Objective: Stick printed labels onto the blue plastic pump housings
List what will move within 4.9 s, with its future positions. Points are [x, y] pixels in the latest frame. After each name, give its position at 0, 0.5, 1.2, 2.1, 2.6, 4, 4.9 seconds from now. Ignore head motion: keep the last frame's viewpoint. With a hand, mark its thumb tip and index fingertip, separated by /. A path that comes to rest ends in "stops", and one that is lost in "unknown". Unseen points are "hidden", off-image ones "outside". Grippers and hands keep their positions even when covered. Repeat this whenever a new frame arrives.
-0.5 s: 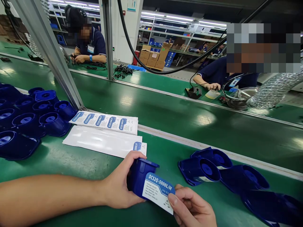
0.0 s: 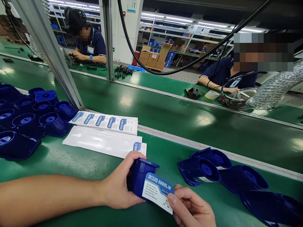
blue plastic pump housing: [142, 177] [143, 182] [148, 190] [145, 177] [151, 176] [146, 188] [145, 182]
blue and white printed label: hidden [158, 194] [158, 200] [155, 184] [159, 179] [155, 195] [151, 186]
left hand: [148, 205]/[146, 162] [151, 204]/[150, 165] [145, 203]/[155, 176] [151, 199]/[142, 159] [147, 186]/[139, 153] [149, 201]/[146, 171] [147, 191]/[146, 172]

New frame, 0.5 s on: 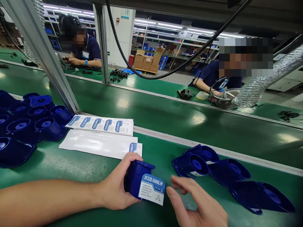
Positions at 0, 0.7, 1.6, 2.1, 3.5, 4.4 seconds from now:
blue plastic pump housing: [138, 179] [143, 187] [140, 175] [146, 173] [141, 185] [140, 179]
blue and white printed label: [152, 189] [153, 196] [150, 181] [153, 176] [149, 191] [147, 183]
left hand: [146, 200]/[145, 163] [141, 200]/[149, 173] [147, 195]/[137, 158] [142, 183]/[135, 152] [144, 196]/[141, 169] [143, 188]/[142, 170]
right hand: [167, 184]/[168, 180] [141, 202]/[148, 170] [153, 186]/[150, 159] [148, 191]/[152, 168] [142, 204]/[145, 171] [142, 190]/[146, 169]

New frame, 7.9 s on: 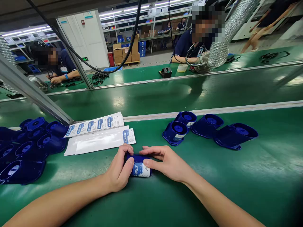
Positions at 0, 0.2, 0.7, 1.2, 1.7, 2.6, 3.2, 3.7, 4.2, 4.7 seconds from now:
blue plastic pump housing: [139, 166] [138, 166] [140, 151] [135, 161] [132, 156] [134, 153] [133, 154] [135, 153] stops
blue and white printed label: [141, 170] [140, 170] [145, 157] [137, 169] [130, 165] [132, 159] [130, 161] [133, 159] stops
left hand: [130, 158]/[133, 155] [130, 160]/[132, 155] [126, 165]/[131, 138] [126, 163]/[133, 144] [130, 154]/[130, 141] [142, 178]/[124, 133] [130, 152]/[129, 136] [143, 171]/[126, 133] [143, 168]/[129, 141] [140, 169]/[131, 144]
right hand: [141, 163]/[139, 154] [148, 158]/[142, 148] [154, 145]/[141, 147] [144, 164]/[132, 154] [134, 162]/[131, 145] [140, 157]/[134, 144] [134, 159]/[131, 146] [139, 155]/[134, 145] [138, 169]/[145, 136] [138, 163]/[135, 151]

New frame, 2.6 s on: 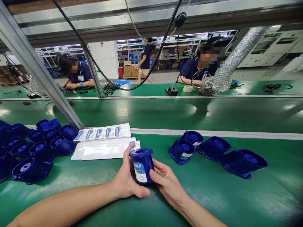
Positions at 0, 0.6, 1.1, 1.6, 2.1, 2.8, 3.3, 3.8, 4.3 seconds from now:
blue and white printed label: [140, 172] [138, 173] [141, 172] [141, 170] [141, 172] [140, 171] [141, 173] [139, 164] [144, 170]
left hand: [151, 193]/[132, 144] [140, 164]/[137, 148] [151, 186]/[135, 145] [150, 183]/[137, 153] [147, 184]/[138, 156] [145, 184]/[138, 156] [145, 185]/[139, 157] [147, 176]/[135, 151] [147, 184]/[141, 153]
right hand: [149, 171]/[142, 157] [143, 172]/[139, 158] [149, 169]/[142, 158] [145, 184]/[152, 151] [145, 177]/[143, 165] [145, 181]/[143, 173] [145, 182]/[144, 170] [144, 197]/[146, 198] [147, 184]/[141, 181]

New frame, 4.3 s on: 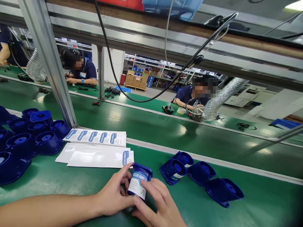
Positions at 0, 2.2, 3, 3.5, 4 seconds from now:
blue plastic pump housing: [140, 181] hidden hidden [195, 190] [195, 190]
blue plastic pump housing: [10, 168] [10, 168] [34, 211] [149, 180] [148, 191]
blue and white printed label: [128, 158] hidden hidden [161, 149] [158, 153]
left hand: [139, 201]/[135, 165] [118, 171]/[120, 162] [35, 213]/[48, 180] [141, 198]/[144, 175] [148, 213]/[142, 172]

